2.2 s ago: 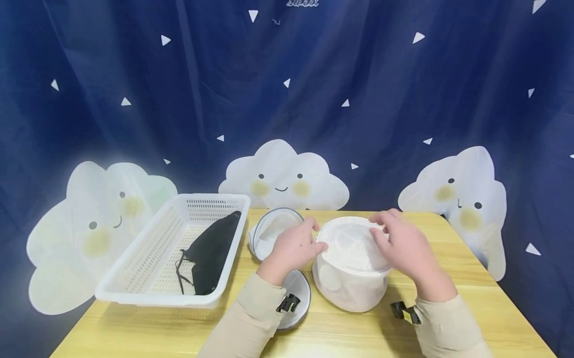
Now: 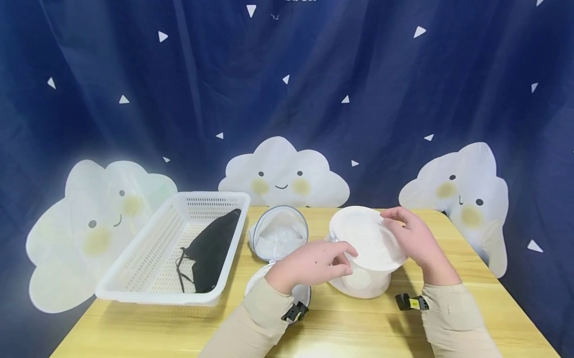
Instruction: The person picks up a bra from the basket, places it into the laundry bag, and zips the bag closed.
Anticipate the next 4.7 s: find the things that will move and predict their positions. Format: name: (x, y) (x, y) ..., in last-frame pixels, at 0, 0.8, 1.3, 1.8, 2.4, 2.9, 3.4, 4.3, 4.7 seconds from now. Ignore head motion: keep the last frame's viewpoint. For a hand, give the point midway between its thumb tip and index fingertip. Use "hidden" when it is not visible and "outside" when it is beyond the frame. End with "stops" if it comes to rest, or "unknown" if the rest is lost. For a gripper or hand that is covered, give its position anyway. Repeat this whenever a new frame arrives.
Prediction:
white mesh laundry bag: (366, 251) (360, 250) (353, 253) (366, 248) stops
gray-rimmed mesh laundry bag: (278, 249) (278, 249) (278, 249) (278, 249) (278, 249) (266, 260) (263, 256) stops
black bra: (211, 251) (211, 251) (211, 251) (211, 251) (211, 251) (210, 258) (214, 256) (215, 242) (214, 230)
left hand: (353, 264) (326, 237) (283, 229) (237, 205) (218, 202) (222, 233) (225, 245) (219, 231) (215, 218)
right hand: (384, 217) (374, 216) (350, 228) (309, 223) (290, 215) (293, 219) (295, 222) stops

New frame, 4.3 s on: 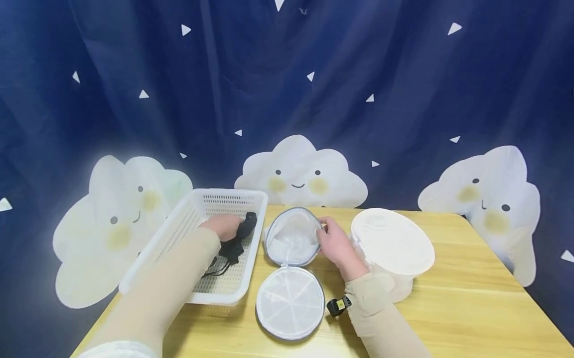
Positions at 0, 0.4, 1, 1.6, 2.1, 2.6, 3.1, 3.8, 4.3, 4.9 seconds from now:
black bra: (235, 242) (236, 229) (252, 198) (283, 189) (301, 192) (306, 212) (312, 231) (313, 235) stops
left hand: (236, 229) (233, 216) (242, 189) (273, 181) (288, 175) (294, 200) (302, 228) (304, 239) (300, 237) (301, 242)

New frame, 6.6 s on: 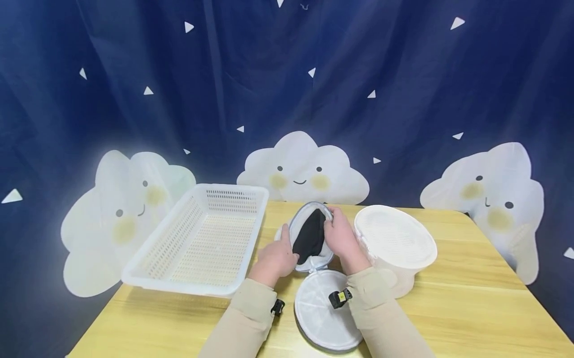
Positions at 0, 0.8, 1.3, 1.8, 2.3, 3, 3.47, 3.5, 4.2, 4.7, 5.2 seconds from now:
gray-rimmed mesh laundry bag: (314, 261) (310, 252) (307, 243) (309, 253) (311, 260) (317, 268) (317, 271) (317, 271) (319, 263) (316, 251) (313, 234)
left hand: (289, 240) (277, 207) (264, 201) (282, 213) (288, 223) (292, 263) (289, 296) (289, 297) (285, 273) (287, 250) (288, 235)
right hand: (327, 213) (331, 206) (334, 203) (325, 217) (325, 225) (332, 277) (335, 291) (335, 292) (343, 274) (336, 250) (335, 241)

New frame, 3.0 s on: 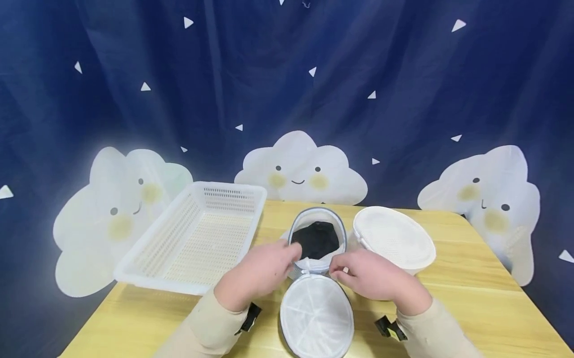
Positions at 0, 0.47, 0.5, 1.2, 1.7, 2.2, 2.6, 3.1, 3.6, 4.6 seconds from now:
gray-rimmed mesh laundry bag: (316, 268) (316, 272) (316, 271) (318, 264) (315, 251) (312, 235) (314, 228) (316, 226) (315, 230) (317, 238)
left hand: (291, 263) (288, 297) (288, 298) (284, 274) (286, 251) (287, 235) (287, 218) (288, 211) (288, 215) (306, 248)
right hand: (331, 278) (334, 292) (334, 293) (342, 275) (335, 251) (335, 242) (335, 233) (345, 219) (340, 225) (324, 251)

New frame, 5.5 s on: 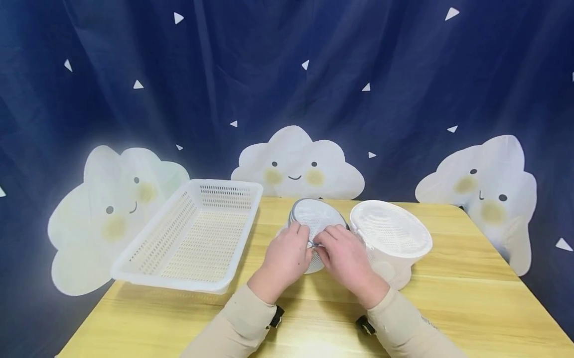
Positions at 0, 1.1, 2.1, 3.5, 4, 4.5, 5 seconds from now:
gray-rimmed mesh laundry bag: (315, 232) (311, 236) (313, 238) (307, 243) (305, 244) (305, 241) (308, 245)
left hand: (307, 245) (292, 237) (305, 248) (285, 235) (297, 244) (308, 247) (300, 243)

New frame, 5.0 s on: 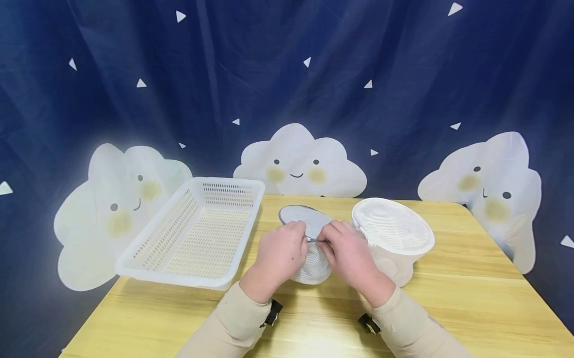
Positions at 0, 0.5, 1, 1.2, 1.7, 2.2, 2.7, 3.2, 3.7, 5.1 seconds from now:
gray-rimmed mesh laundry bag: (309, 243) (309, 245) (309, 245) (310, 246) (310, 247) (312, 249) (310, 251) (311, 254) stops
left hand: (302, 240) (288, 233) (293, 237) (300, 240) (307, 244) (304, 244) (291, 235) (298, 241) (308, 247) (292, 237)

